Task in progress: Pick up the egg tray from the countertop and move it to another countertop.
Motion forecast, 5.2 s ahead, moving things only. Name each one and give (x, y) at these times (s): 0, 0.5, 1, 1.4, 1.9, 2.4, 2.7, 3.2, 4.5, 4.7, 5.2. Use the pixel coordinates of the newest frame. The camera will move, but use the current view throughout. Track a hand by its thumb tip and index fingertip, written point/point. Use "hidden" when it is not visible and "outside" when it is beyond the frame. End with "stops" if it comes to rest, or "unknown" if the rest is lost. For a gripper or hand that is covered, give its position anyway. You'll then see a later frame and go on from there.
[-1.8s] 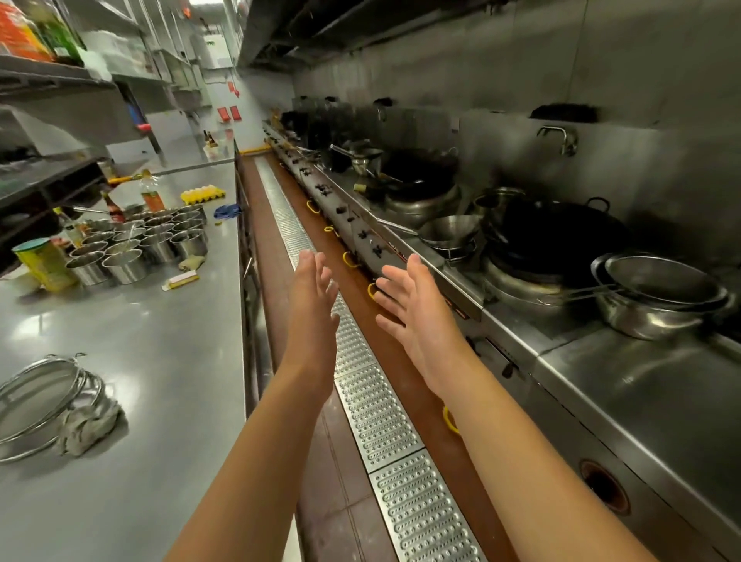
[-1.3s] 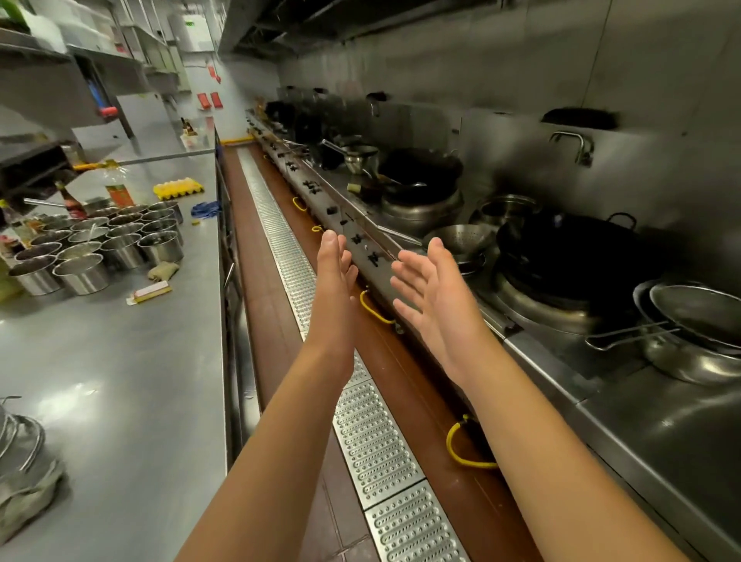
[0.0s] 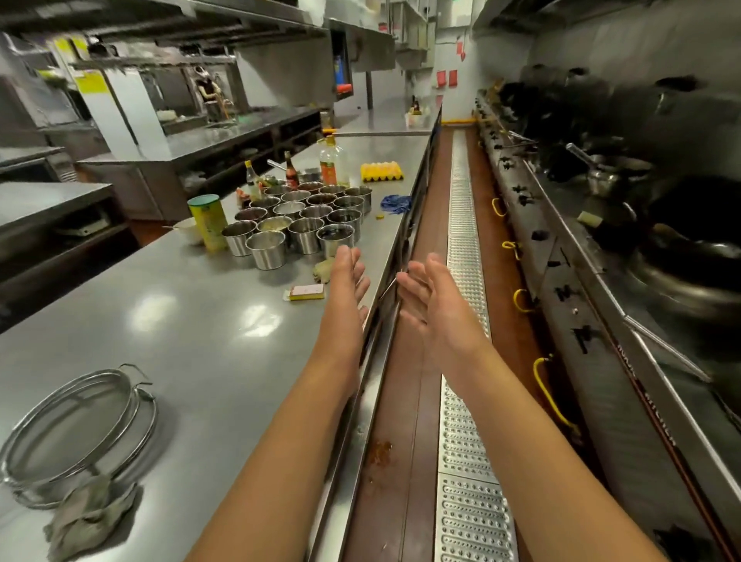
left hand: (344, 246)/(358, 243) (390, 190)/(401, 199) (420, 160)/(426, 166) (406, 156)/(410, 161) (406, 147)/(413, 153) (432, 131)/(436, 137) (435, 129)/(438, 133) (433, 122)/(437, 126) (438, 109)/(438, 114) (435, 111)/(436, 115) (429, 112)/(430, 115)
right hand: (425, 255)/(407, 258) (443, 197)/(434, 205) (460, 171)/(448, 179) (440, 156)/(430, 170) (436, 148)/(430, 157) (459, 134)/(452, 141) (458, 131)/(450, 138) (458, 121)/(453, 128) (452, 113)/(447, 119) (450, 110)/(445, 116) (444, 106)/(439, 115)

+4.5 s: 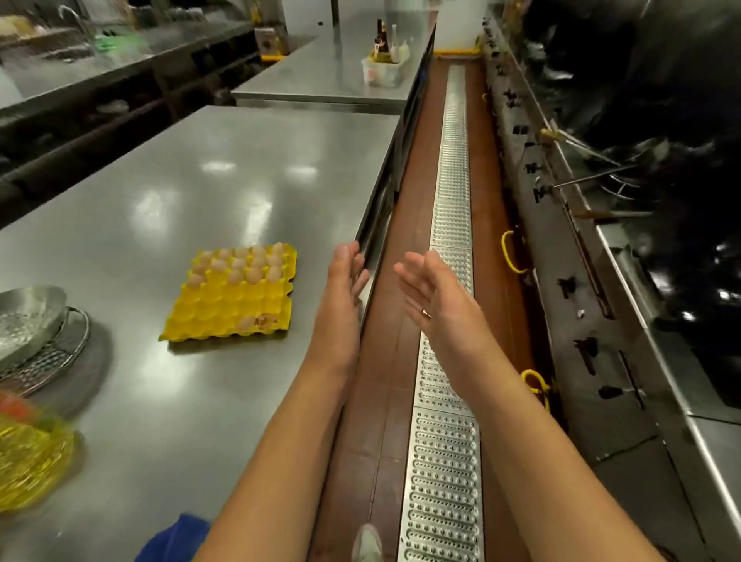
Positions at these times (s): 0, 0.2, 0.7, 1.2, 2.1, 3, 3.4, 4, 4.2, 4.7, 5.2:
yellow egg tray with eggs: (233, 293) (233, 293) (233, 293) (233, 293) (233, 293) (240, 290) (241, 292) (241, 293) (242, 295) (234, 292) (202, 291)
left hand: (344, 246)/(359, 233) (344, 210)/(360, 206) (340, 169)/(353, 169) (274, 175)/(275, 185) (168, 238)/(174, 241) (192, 313)/(186, 335) (195, 329)/(196, 331) (193, 330)/(188, 339) (194, 335)/(191, 344) (183, 334)/(178, 338) (136, 340)/(132, 342)
right hand: (427, 252)/(405, 251) (418, 210)/(401, 215) (402, 154)/(387, 172) (322, 168)/(308, 175) (216, 180)/(209, 188) (249, 240)/(256, 250) (252, 244)/(253, 253) (256, 245)/(249, 248) (255, 244)/(248, 250) (254, 245)/(245, 247) (222, 242)/(212, 246)

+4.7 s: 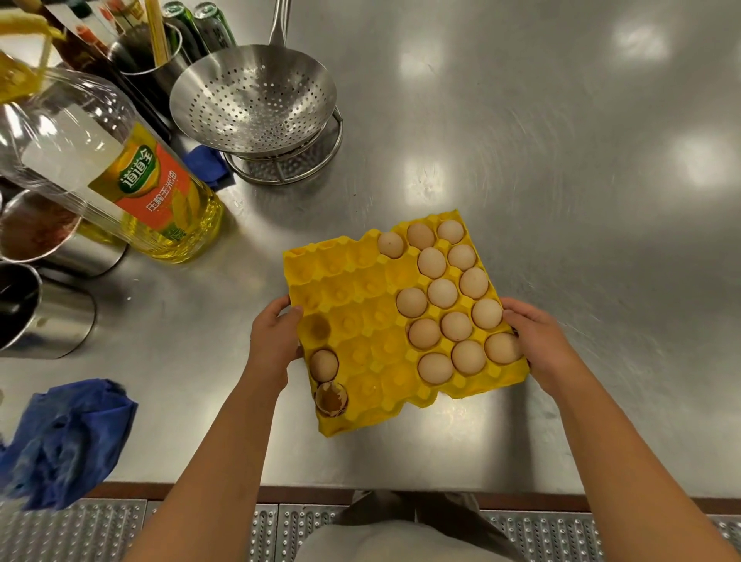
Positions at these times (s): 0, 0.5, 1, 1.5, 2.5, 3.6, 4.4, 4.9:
yellow egg tray with eggs: (399, 320) (343, 303) (262, 316) (174, 485) outside outside outside outside
left hand: (296, 302)/(298, 294) (219, 285)/(225, 277) (97, 323)/(100, 312) outside outside outside outside outside
right hand: (502, 311)/(483, 302) (456, 277)/(434, 271) (392, 258)/(366, 252) (297, 341)/(270, 351) outside outside outside outside

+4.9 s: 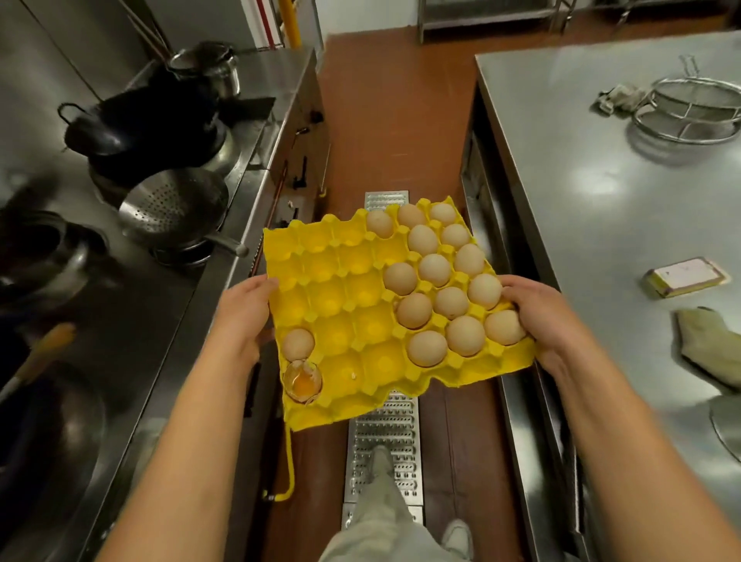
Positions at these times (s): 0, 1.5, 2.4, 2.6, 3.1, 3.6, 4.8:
yellow egg tray with eggs: (393, 307) (420, 104) (410, 51) (414, 39) (405, 22) (403, 0) outside
left hand: (275, 276)/(281, 272) (349, 81)/(347, 85) (358, 35)/(359, 36) (363, 23)/(362, 28) (357, 7)/(357, 13) outside outside
right hand: (495, 293)/(478, 283) (481, 94)/(471, 89) (459, 43)/(450, 39) (461, 30)/(452, 28) (448, 12)/(440, 13) outside outside

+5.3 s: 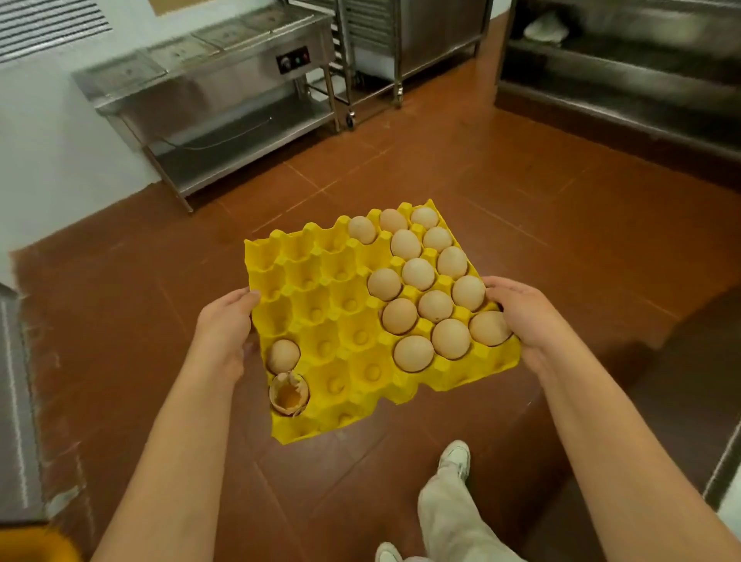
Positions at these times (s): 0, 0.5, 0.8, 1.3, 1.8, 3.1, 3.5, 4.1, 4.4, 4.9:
yellow egg tray with eggs: (374, 315) (437, 202) (489, 167) (565, 101) (659, 63) outside outside outside outside outside
left hand: (259, 288)/(261, 286) (339, 175)/(338, 176) (405, 132)/(402, 136) (495, 73)/(491, 78) (587, 33)/(583, 39) outside outside outside outside outside
right hand: (486, 295)/(464, 286) (532, 190)/(513, 183) (579, 170)/(561, 162) (654, 120)/(640, 114) outside/(733, 79) outside outside outside outside outside

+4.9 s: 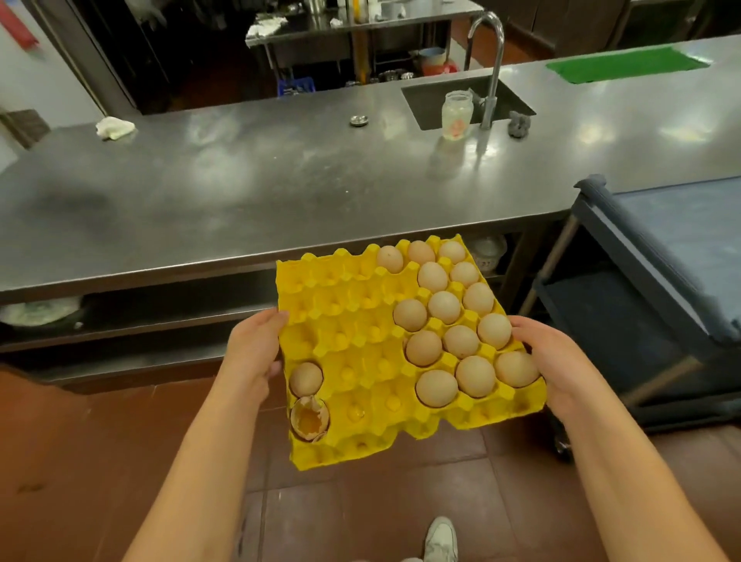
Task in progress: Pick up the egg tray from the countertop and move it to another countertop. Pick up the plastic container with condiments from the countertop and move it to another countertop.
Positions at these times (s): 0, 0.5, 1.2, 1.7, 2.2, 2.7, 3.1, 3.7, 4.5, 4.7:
yellow egg tray with eggs: (403, 345) (368, 240) (380, 177) (376, 177) (374, 189) (371, 190) (370, 190) (376, 181) stops
left hand: (283, 310)/(285, 307) (278, 227)/(278, 229) (315, 169)/(317, 174) (321, 170)/(323, 169) (327, 178)/(328, 177) (327, 179)/(331, 180) (324, 182)/(328, 188) (351, 120)/(358, 123) (565, 62)/(586, 76) (647, 57)/(670, 74)
right hand: (503, 326)/(484, 317) (438, 221)/(425, 218) (435, 170)/(424, 167) (424, 175)/(417, 174) (421, 193)/(413, 191) (416, 186)/(412, 192) (416, 178)/(413, 188) (435, 117)/(433, 123) (659, 97)/(650, 99) outside

